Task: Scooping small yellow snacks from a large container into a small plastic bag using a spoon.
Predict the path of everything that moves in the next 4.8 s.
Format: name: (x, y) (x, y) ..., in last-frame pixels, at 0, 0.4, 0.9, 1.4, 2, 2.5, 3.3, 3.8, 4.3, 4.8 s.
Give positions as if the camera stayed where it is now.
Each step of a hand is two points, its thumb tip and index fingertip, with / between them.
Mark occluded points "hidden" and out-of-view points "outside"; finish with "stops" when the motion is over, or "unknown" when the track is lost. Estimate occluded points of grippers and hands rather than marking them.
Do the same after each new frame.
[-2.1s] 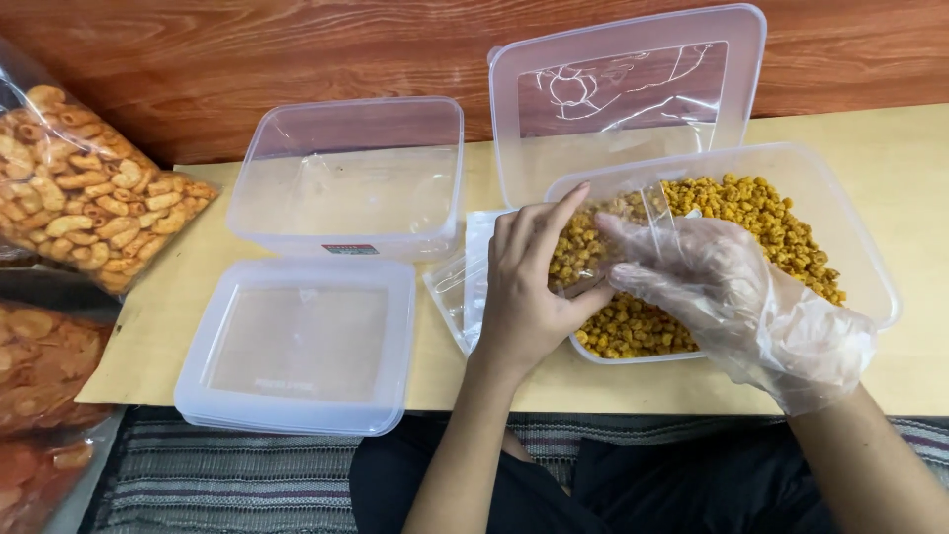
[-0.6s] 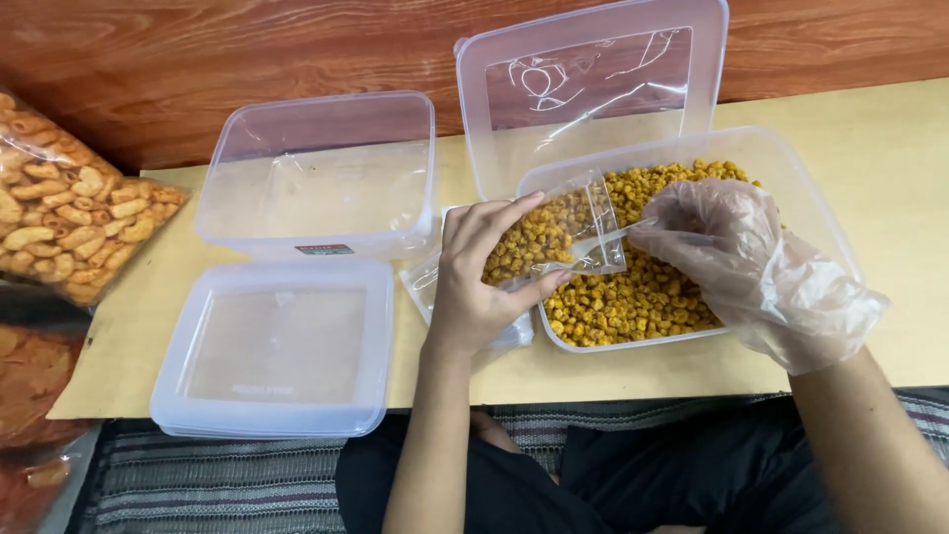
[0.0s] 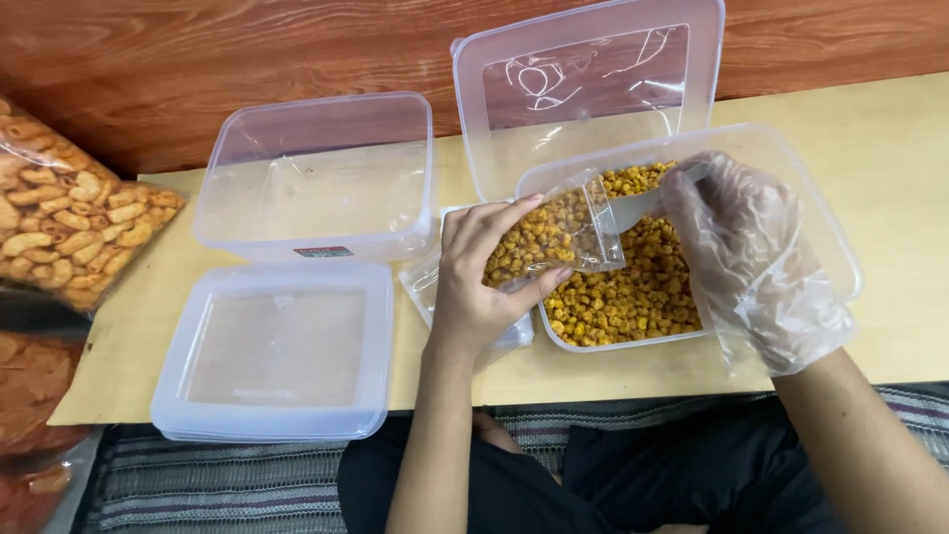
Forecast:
white plastic spoon: (645, 203) (641, 220) (624, 230) (667, 193) (663, 193) (635, 197) (610, 220) (606, 226) (645, 225) (627, 237)
right hand: (668, 182)/(660, 208) (662, 209)/(654, 228) (639, 215)/(623, 237) (709, 175)/(698, 189) (711, 174)/(701, 189) (684, 203)/(657, 186) (678, 216)/(647, 210) (672, 226)/(639, 218) (675, 204)/(660, 218) (655, 210)/(632, 224)

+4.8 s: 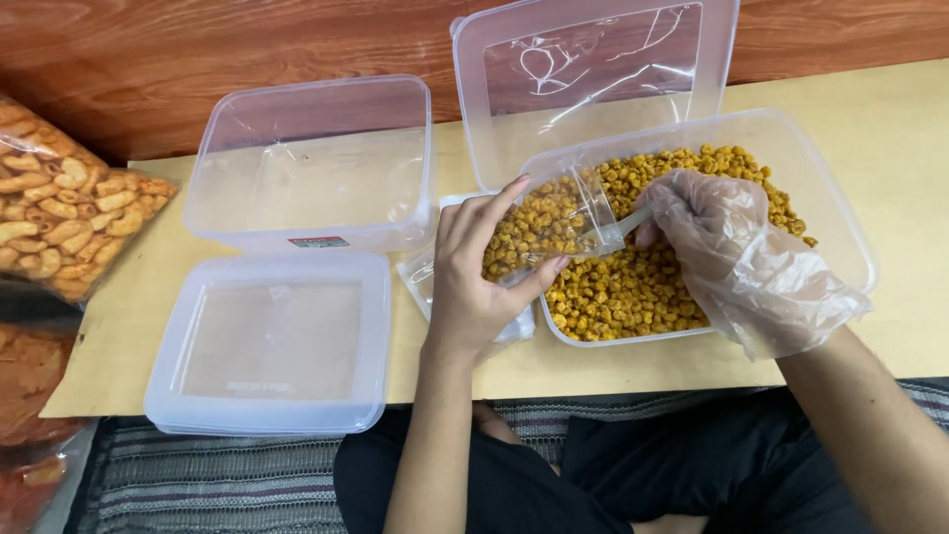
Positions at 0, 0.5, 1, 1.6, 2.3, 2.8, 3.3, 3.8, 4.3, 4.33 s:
white plastic spoon: (629, 224) (637, 217) (623, 227) (643, 206) (670, 172) (633, 174) (642, 165) (608, 189) (610, 196) (609, 199)
right hand: (658, 196)/(634, 211) (677, 182)/(660, 197) (643, 210)/(622, 224) (686, 175)/(666, 185) (722, 133)/(710, 143) (670, 132)/(656, 165) (699, 119)/(682, 147) (662, 160)/(646, 180) (665, 174)/(646, 179) (674, 170)/(653, 175)

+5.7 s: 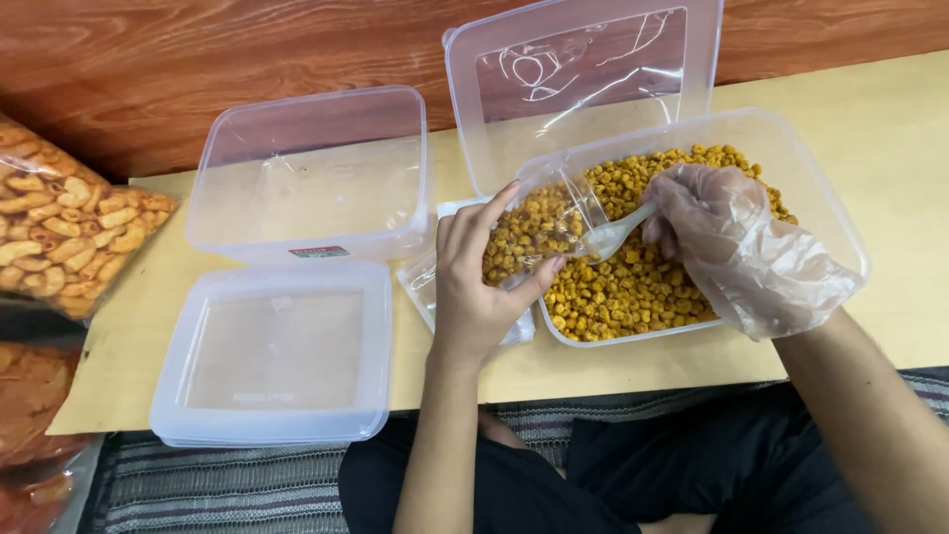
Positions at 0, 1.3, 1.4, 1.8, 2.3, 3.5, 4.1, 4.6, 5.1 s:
white plastic spoon: (626, 225) (607, 168) (612, 164) (610, 240) (611, 241) (620, 162) (612, 174) (621, 172) (626, 232)
right hand: (660, 185)/(644, 204) (647, 125)/(626, 146) (666, 129)/(646, 147) (643, 211)/(635, 240) (645, 198)/(629, 214) (657, 115)/(637, 143) (658, 144)/(638, 154) (688, 154)/(668, 167) (656, 187)/(646, 212)

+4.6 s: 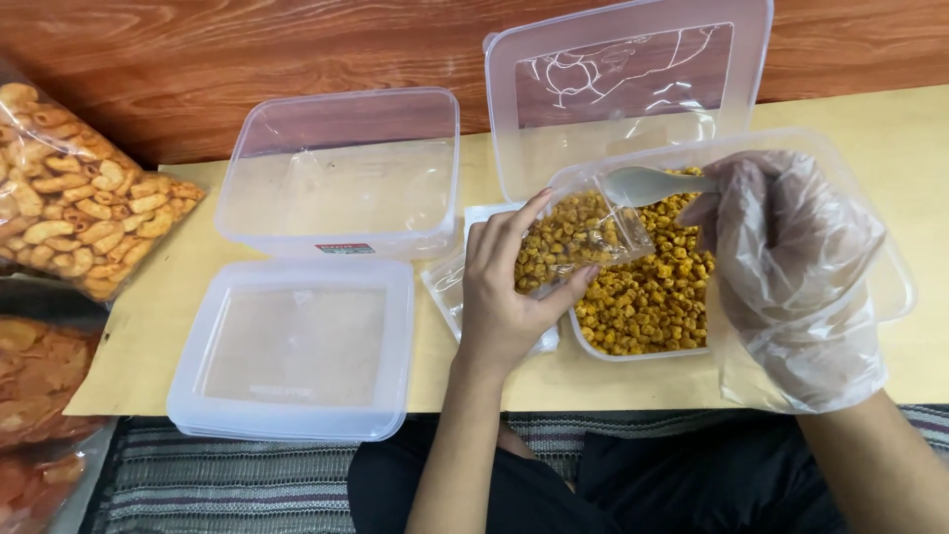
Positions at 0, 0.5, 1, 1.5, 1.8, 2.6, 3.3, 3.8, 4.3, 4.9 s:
white plastic spoon: (667, 184) (670, 245) (664, 243) (723, 191) (680, 178) (669, 174) (651, 191) (653, 198) (660, 199) (664, 257)
right hand: (740, 170)/(718, 181) (698, 201)/(685, 225) (696, 197)/(674, 217) (792, 138)/(777, 156) (738, 133)/(722, 151) (729, 138)/(697, 160) (712, 177)/(687, 184) (718, 193)/(690, 200) (727, 198)/(701, 205) (689, 233)/(707, 199)

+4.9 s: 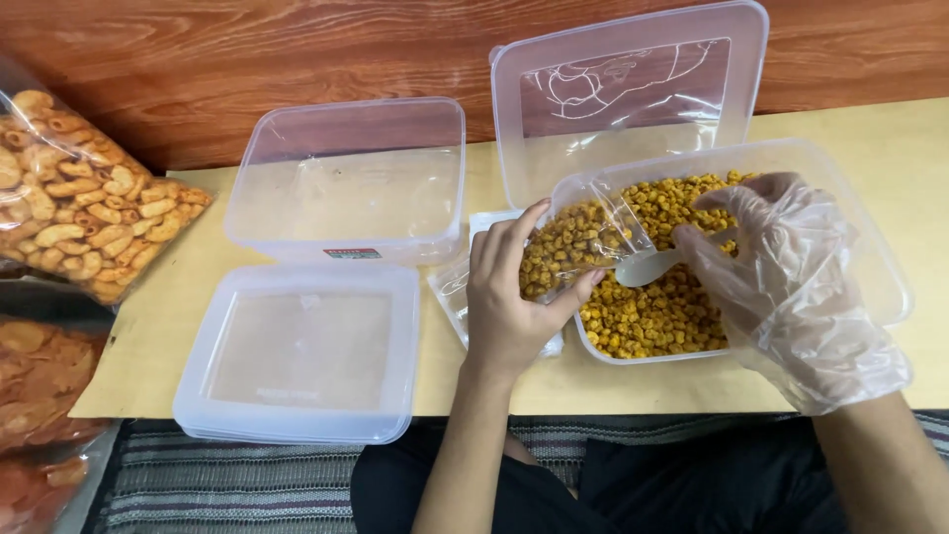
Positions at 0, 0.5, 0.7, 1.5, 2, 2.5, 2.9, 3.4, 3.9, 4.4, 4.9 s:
small clear zip bag of yellow snacks: (583, 237) (581, 234) (581, 232) (583, 237) (576, 236) (581, 242) (578, 252) (571, 260) (580, 309) (632, 242) (648, 245)
white plastic spoon: (667, 260) (637, 272) (637, 272) (637, 272) (637, 272) (637, 272) (637, 272) (637, 272) hidden hidden hidden
left hand: (601, 273)/(547, 202) (602, 269)/(546, 201) (600, 264)/(544, 200) (607, 266)/(545, 205) (613, 273)/(550, 202) (547, 311)/(538, 254) (562, 324)/(549, 254) (567, 329)/(564, 271) (569, 284)/(569, 250) (634, 242)/(616, 177) (644, 198)/(642, 198)
right hand: (691, 237)/(709, 203) (629, 262)/(628, 202) (631, 257)/(628, 210) (614, 266)/(624, 189) (624, 254)/(600, 229) (638, 228)/(615, 216) (627, 227)/(611, 225) (622, 235)/(611, 239) (613, 257)/(593, 246) (687, 202)/(680, 176) (691, 203)/(689, 204)

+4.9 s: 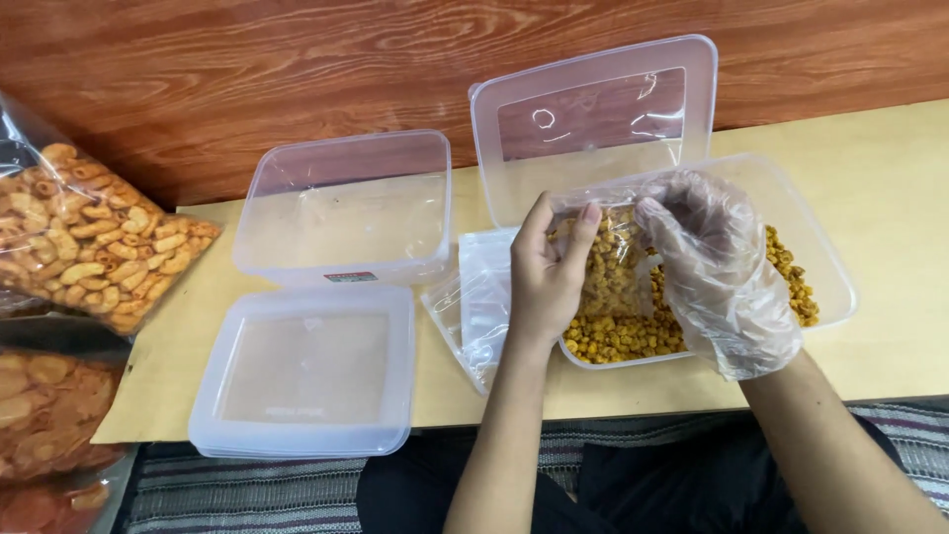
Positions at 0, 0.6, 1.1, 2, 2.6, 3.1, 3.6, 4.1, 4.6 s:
small clear zip bag of yellow snacks: (608, 257) (608, 261) (603, 266) (608, 264) (611, 267) (617, 254) (581, 248) (557, 266) (562, 266)
left hand: (599, 215)/(599, 215) (589, 223)/(590, 220) (590, 218)/(596, 215) (617, 249)/(609, 221) (629, 260)/(609, 219) (642, 282)/(621, 231) (562, 307)/(513, 206) (522, 275)/(517, 239) (529, 277)/(526, 239)
right hand: (643, 218)/(642, 219) (642, 222)/(636, 233) (618, 211)/(627, 217) (643, 226)/(638, 231) (632, 234)/(626, 229) (642, 230)/(632, 212) (645, 232)/(632, 221) (608, 271)/(611, 264) (609, 260)/(611, 262)

